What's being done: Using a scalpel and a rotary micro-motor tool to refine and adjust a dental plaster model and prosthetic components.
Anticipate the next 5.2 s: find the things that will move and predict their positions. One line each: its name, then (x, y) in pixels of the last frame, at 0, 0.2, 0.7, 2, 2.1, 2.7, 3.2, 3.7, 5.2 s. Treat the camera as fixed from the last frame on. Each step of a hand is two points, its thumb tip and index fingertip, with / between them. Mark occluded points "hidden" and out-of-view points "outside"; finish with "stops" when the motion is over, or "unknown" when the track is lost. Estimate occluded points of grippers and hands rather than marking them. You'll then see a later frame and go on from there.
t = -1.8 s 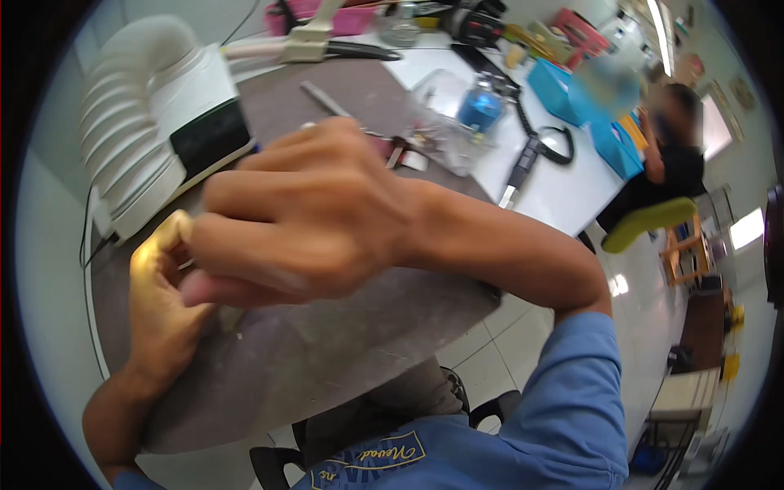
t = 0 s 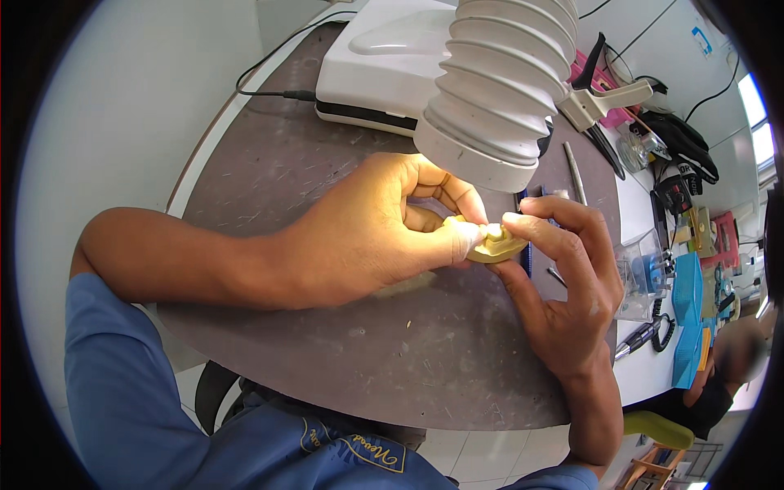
yellow dental plaster model: (492, 245) (487, 241) (475, 237) (458, 220) stops
blue mechanical pencil: (526, 251) (526, 251) (526, 251) (526, 251) (526, 251) (526, 251) (526, 251) (526, 251) (596, 229)
black and silver micro-motor handpiece: (637, 338) (637, 338) (637, 338) (615, 390) (589, 382) (601, 405) (555, 394) (547, 397) (591, 332)
thin metal bur: hidden hidden hidden (661, 336) (617, 327) (680, 359) (533, 372) hidden (553, 322)
left hand: (471, 238)/(473, 222) (472, 258)/(480, 211) (448, 260)/(474, 219) (553, 475)/(578, 441) (551, 460)/(568, 430) (556, 466)/(581, 424) (498, 392)/(518, 374) (483, 379)/(491, 366) (426, 242)/(456, 202)
right hand: (498, 259)/(517, 219) (498, 256)/(518, 227) (661, 293)/(693, 256) (616, 446)/(600, 389) (589, 427)/(580, 381) (570, 439)/(607, 409) (551, 413)/(566, 379) (540, 407)/(547, 372) (596, 227)/(623, 171)

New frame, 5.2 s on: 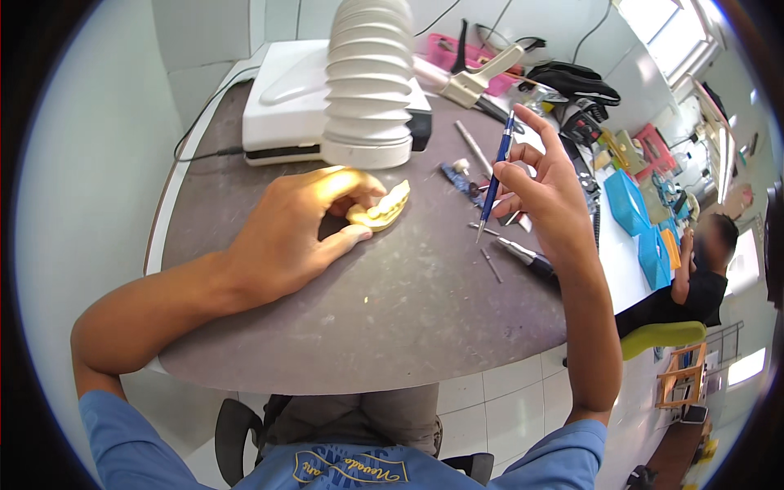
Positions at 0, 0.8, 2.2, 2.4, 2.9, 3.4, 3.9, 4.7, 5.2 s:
yellow dental plaster model: (382, 211) (426, 215) (436, 232) (413, 245) (402, 239) (400, 243) (404, 247) (410, 243) (415, 243)
blue mechanical pencil: (496, 175) (490, 189) (477, 191) (485, 179) (496, 215) (489, 232) (477, 260) stops
left hand: (359, 234)/(371, 195) (404, 204)/(413, 173) (424, 252)/(427, 192) (419, 266)/(443, 197) (399, 258)/(420, 223) (385, 256)/(416, 224) (382, 261)/(408, 239) stops
right hand: (495, 173)/(508, 123) (453, 216)/(468, 194) (446, 210)/(444, 185) (506, 187)/(470, 180) (477, 215)/(477, 176) (473, 232)/(485, 207) (447, 268)/(463, 242) (435, 271)/(451, 244) (436, 274)/(451, 246)

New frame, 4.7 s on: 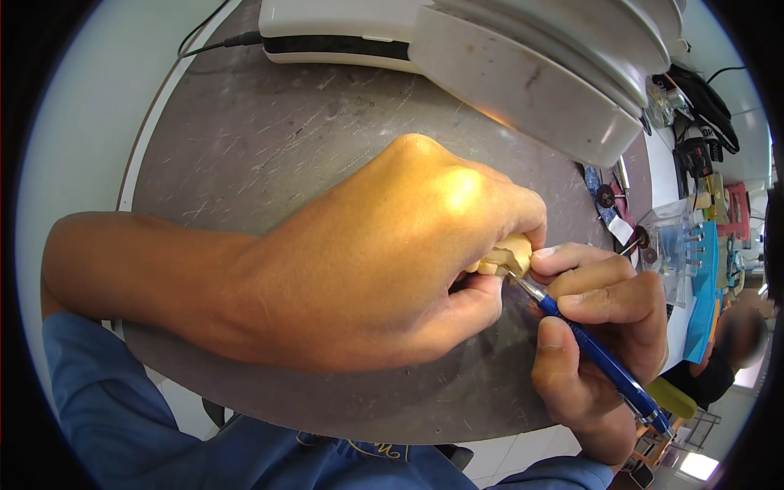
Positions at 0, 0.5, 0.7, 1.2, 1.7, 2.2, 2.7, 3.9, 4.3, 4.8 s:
yellow dental plaster model: (507, 256) (513, 257) (510, 256) (512, 256) (515, 258) (509, 236) (522, 287) (549, 252) stops
blue mechanical pencil: (593, 352) (594, 351) (586, 345) (588, 345) (591, 347) (628, 322) (638, 308) (631, 372) (629, 366) (629, 366)
small tooth crown: (501, 271) (505, 271) (502, 268) (503, 268) (504, 271) (522, 256) hidden hidden hidden hidden
left hand: (467, 273)/(511, 248) (466, 273)/(511, 245) (467, 274)/(513, 246) (469, 272)/(515, 244) (470, 274)/(517, 245) (502, 278)/(538, 240) (539, 264)/(548, 223) (552, 270)/(563, 195) stops
right hand: (535, 331)/(573, 302) (533, 335)/(572, 303) (530, 337)/(569, 305) (530, 339)/(570, 306) (532, 336)/(570, 306) (574, 303)/(598, 259) (576, 265)/(595, 240) (592, 345)/(623, 310) stops

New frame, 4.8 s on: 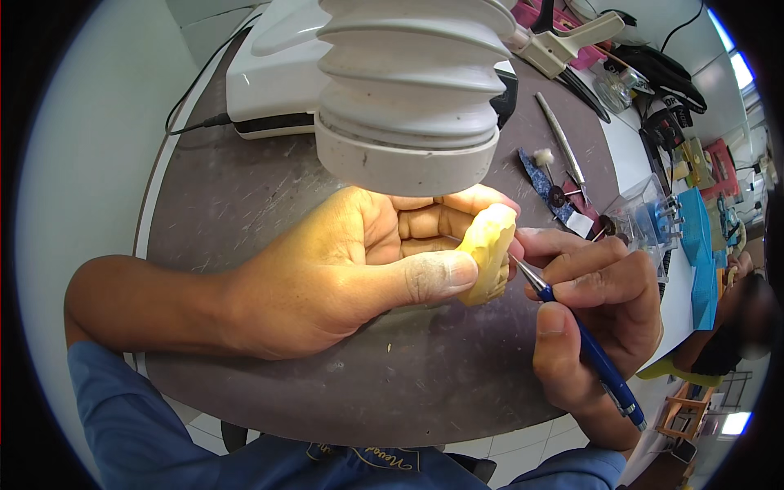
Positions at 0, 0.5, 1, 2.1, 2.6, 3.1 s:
blue mechanical pencil: (584, 343) (590, 342) (586, 349) (586, 347) (618, 338) (589, 191)
left hand: (477, 270)/(499, 205) (478, 253)/(503, 201) (484, 248)/(507, 206) (486, 239)/(509, 210) (475, 237)/(499, 207) (468, 287)/(489, 223)
right hand: (536, 323)/(570, 289) (546, 330)/(576, 290) (539, 339)/(574, 297) (536, 338)/(574, 297) (579, 339)/(613, 269) (567, 229)/(577, 186)

